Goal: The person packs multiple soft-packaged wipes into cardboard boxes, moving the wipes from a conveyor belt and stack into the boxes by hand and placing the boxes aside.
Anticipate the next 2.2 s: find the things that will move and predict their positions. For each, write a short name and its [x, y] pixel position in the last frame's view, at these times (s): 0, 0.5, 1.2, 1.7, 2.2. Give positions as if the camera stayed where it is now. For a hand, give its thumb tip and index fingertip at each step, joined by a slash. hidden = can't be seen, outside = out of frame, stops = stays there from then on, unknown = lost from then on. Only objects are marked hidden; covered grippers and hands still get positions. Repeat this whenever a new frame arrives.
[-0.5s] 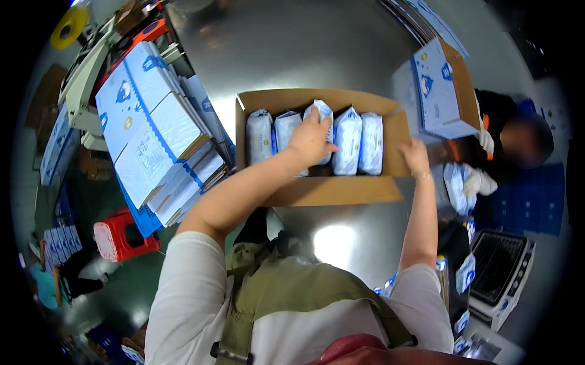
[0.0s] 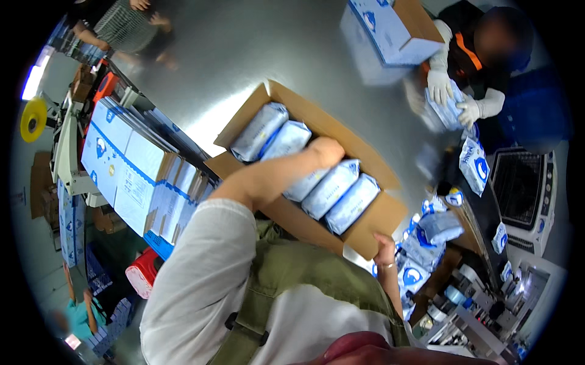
open cardboard box filled with wipes: [306, 170] [232, 47] [171, 13] stops
blue and white wipes pack: [307, 177] [203, 59] hidden hidden hidden
empty blue and white printed carton: [123, 166] [121, 158] [200, 115] [351, 155] [341, 143]
left hand: [338, 154]/[338, 153] [134, 192]/[122, 198] [240, 225]/[231, 210] [240, 159]/[277, 106] [278, 95]/[264, 61]
right hand: [376, 234]/[373, 225] [249, 88]/[246, 90] [344, 77]/[323, 69] [355, 199]/[363, 199] [351, 171]/[375, 141]

